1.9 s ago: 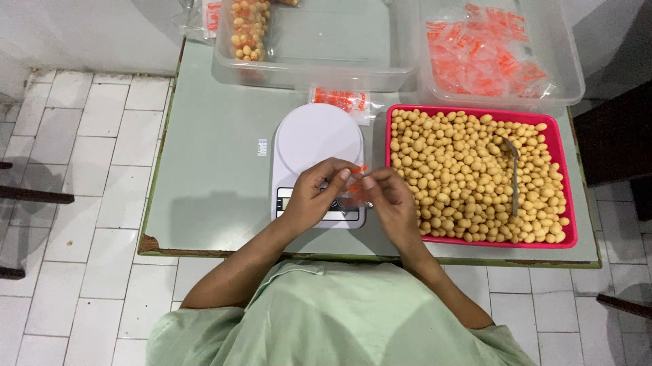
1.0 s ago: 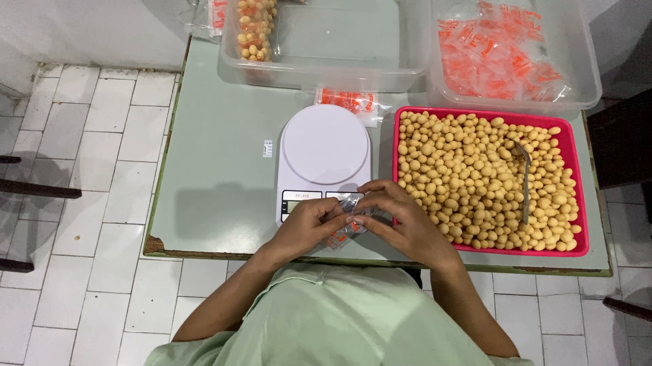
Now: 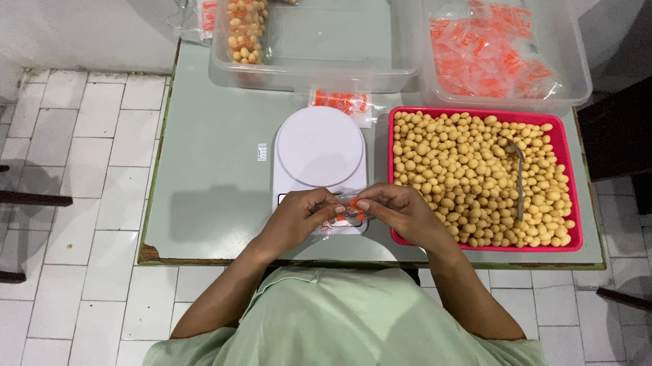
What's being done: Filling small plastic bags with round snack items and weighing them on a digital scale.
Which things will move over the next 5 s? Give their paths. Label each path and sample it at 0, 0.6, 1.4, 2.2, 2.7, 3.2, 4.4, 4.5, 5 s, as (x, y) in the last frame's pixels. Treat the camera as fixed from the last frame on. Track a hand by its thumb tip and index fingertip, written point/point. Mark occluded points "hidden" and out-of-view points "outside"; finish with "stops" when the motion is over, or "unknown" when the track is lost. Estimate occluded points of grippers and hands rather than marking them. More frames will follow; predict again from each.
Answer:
small clear plastic bag with orange print: (345, 213) (369, 193) (383, 186) (390, 172) (402, 178) (397, 177) stops
metal spoon: (521, 178) (521, 178) (521, 178) (521, 178) (521, 178) (525, 172) (594, 160) (566, 186) (530, 186)
left hand: (340, 208)/(339, 209) (364, 207)/(378, 168) (379, 191)/(400, 156) (403, 186)/(403, 150) (408, 191)/(421, 154) (400, 190)/(412, 155) stops
right hand: (361, 202)/(352, 199) (379, 182)/(356, 177) (408, 184)/(388, 170) (539, 219)/(525, 196) (511, 202)/(527, 203) (515, 192)/(528, 196) (637, 173)/(611, 166) (610, 209)/(590, 200) (548, 196)/(537, 188)

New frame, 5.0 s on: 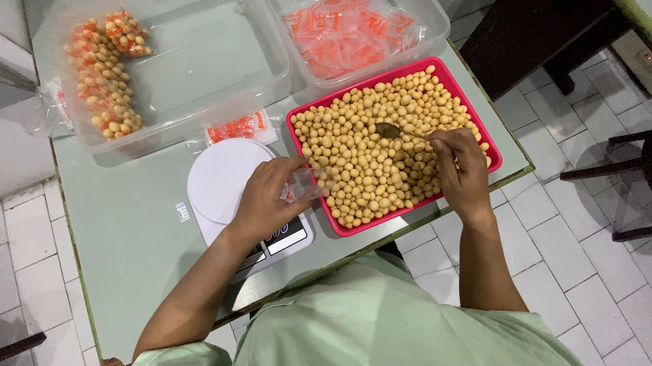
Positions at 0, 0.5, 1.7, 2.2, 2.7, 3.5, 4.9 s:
small clear plastic bag with orange print: (304, 185) (303, 183) (299, 176) (318, 136) (342, 123) (337, 122) (346, 133)
metal spoon: (422, 137) (467, 97) (448, 91) (453, 82) (421, 83) (480, 68) (436, 69)
left hand: (317, 195)/(307, 161) (315, 194)/(306, 161) (316, 188)/(301, 154) (331, 152)/(321, 115) (361, 140)/(356, 116) (359, 132)/(355, 113) (370, 136)/(374, 128)
right hand: (439, 139)/(428, 135) (502, 96)/(491, 94) (479, 72)/(477, 75) (491, 54)/(489, 60) (448, 50)/(446, 60) (503, 48)/(496, 59) (469, 34)/(464, 44)

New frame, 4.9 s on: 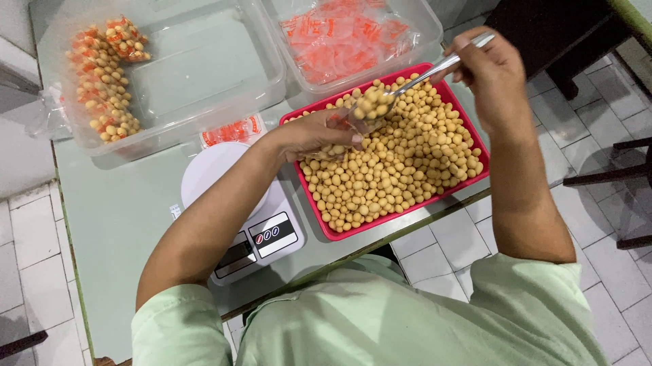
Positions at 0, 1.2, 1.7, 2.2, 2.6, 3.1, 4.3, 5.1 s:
small clear plastic bag with orange print: (336, 138) (333, 133) (338, 131) (342, 136) (344, 125) (343, 132) (286, 136) (210, 157)
metal spoon: (426, 75) (440, 96) (463, 71) (407, 73) (422, 80) (398, 93) (401, 132) (395, 132)
left hand: (359, 141)/(365, 133) (349, 139)/(360, 118) (357, 135)/(358, 124) (367, 133)/(373, 112) (357, 130)/(368, 107) (363, 136)/(371, 113) (304, 135)/(312, 107) (256, 168)/(207, 121)
right hand: (456, 42)/(452, 51) (460, 75)/(453, 83) (501, 39)/(494, 49) (419, 43)/(417, 51) (439, 74)/(428, 76) (411, 77)/(403, 97) (388, 166)/(386, 138) (213, 155)/(206, 155)

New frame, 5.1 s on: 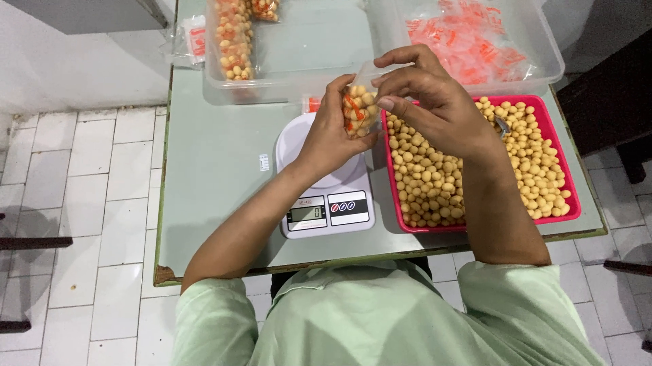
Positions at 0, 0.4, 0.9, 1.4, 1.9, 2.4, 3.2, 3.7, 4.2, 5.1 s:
small clear plastic bag with orange print: (358, 108) (350, 99) (359, 115) (354, 117) (386, 139) (439, 146) (320, 168) (312, 155) stops
left hand: (379, 134)/(353, 79) (378, 145)/(327, 80) (371, 143)/(365, 107) (364, 146)/(359, 111) (387, 168)/(388, 137) (432, 174)/(444, 146) (307, 175)/(310, 136) (249, 135)/(264, 129) (245, 136)/(265, 132) (306, 169)/(291, 139)
right hand: (385, 102)/(377, 99) (384, 83)/(379, 82) (399, 100)/(399, 57) (342, 128)/(339, 89) (385, 134)/(377, 114) (444, 140)/(439, 123) (324, 161)/(320, 156) (329, 136)/(332, 135) (332, 137)/(335, 136) (321, 154)/(321, 150)

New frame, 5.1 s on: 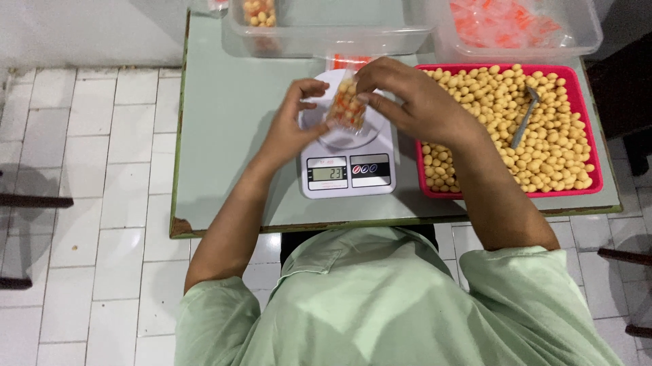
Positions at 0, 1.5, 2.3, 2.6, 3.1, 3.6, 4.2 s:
small clear plastic bag with orange print: (347, 104) (494, 112) (434, 93) (364, 91) (337, 112) (339, 116) (341, 115)
left hand: (334, 123)/(321, 88) (482, 140)/(487, 122) (433, 125)/(447, 88) (367, 120)/(371, 83) (276, 51)/(304, 57) (255, 43)/(291, 50) (259, 46)/(296, 55)
right hand: (360, 99)/(359, 96) (528, 96)/(502, 82) (462, 105)/(459, 89) (388, 86)/(385, 80) (354, 90)/(360, 96) (372, 92)/(369, 101) (373, 97)/(372, 102)

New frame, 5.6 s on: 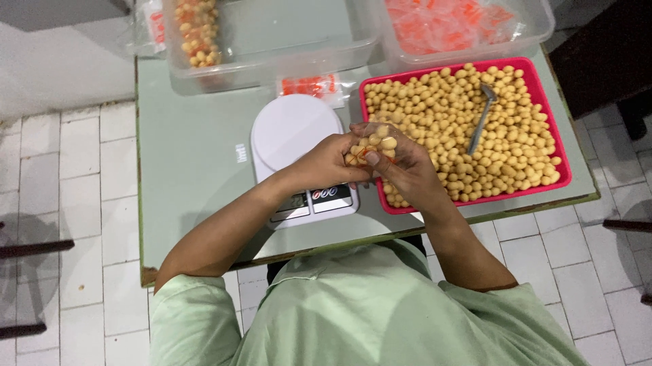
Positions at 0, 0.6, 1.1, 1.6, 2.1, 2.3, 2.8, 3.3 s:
small clear plastic bag with orange print: (372, 148) (433, 130) (406, 117) (328, 130) (281, 155) (278, 149) (286, 147) (284, 148)
left hand: (375, 174)/(378, 155) (430, 150)/(434, 133) (413, 143)/(420, 115) (337, 132)/(346, 108) (184, 108)/(221, 98) (186, 107)/(221, 103) stops
right hand: (370, 150)/(362, 130) (461, 108)/(436, 99) (496, 88)/(436, 73) (344, 103)/(344, 101) (277, 130)/(281, 127) (284, 118)/(290, 119) (305, 121)/(308, 124) (301, 120)/(306, 125)

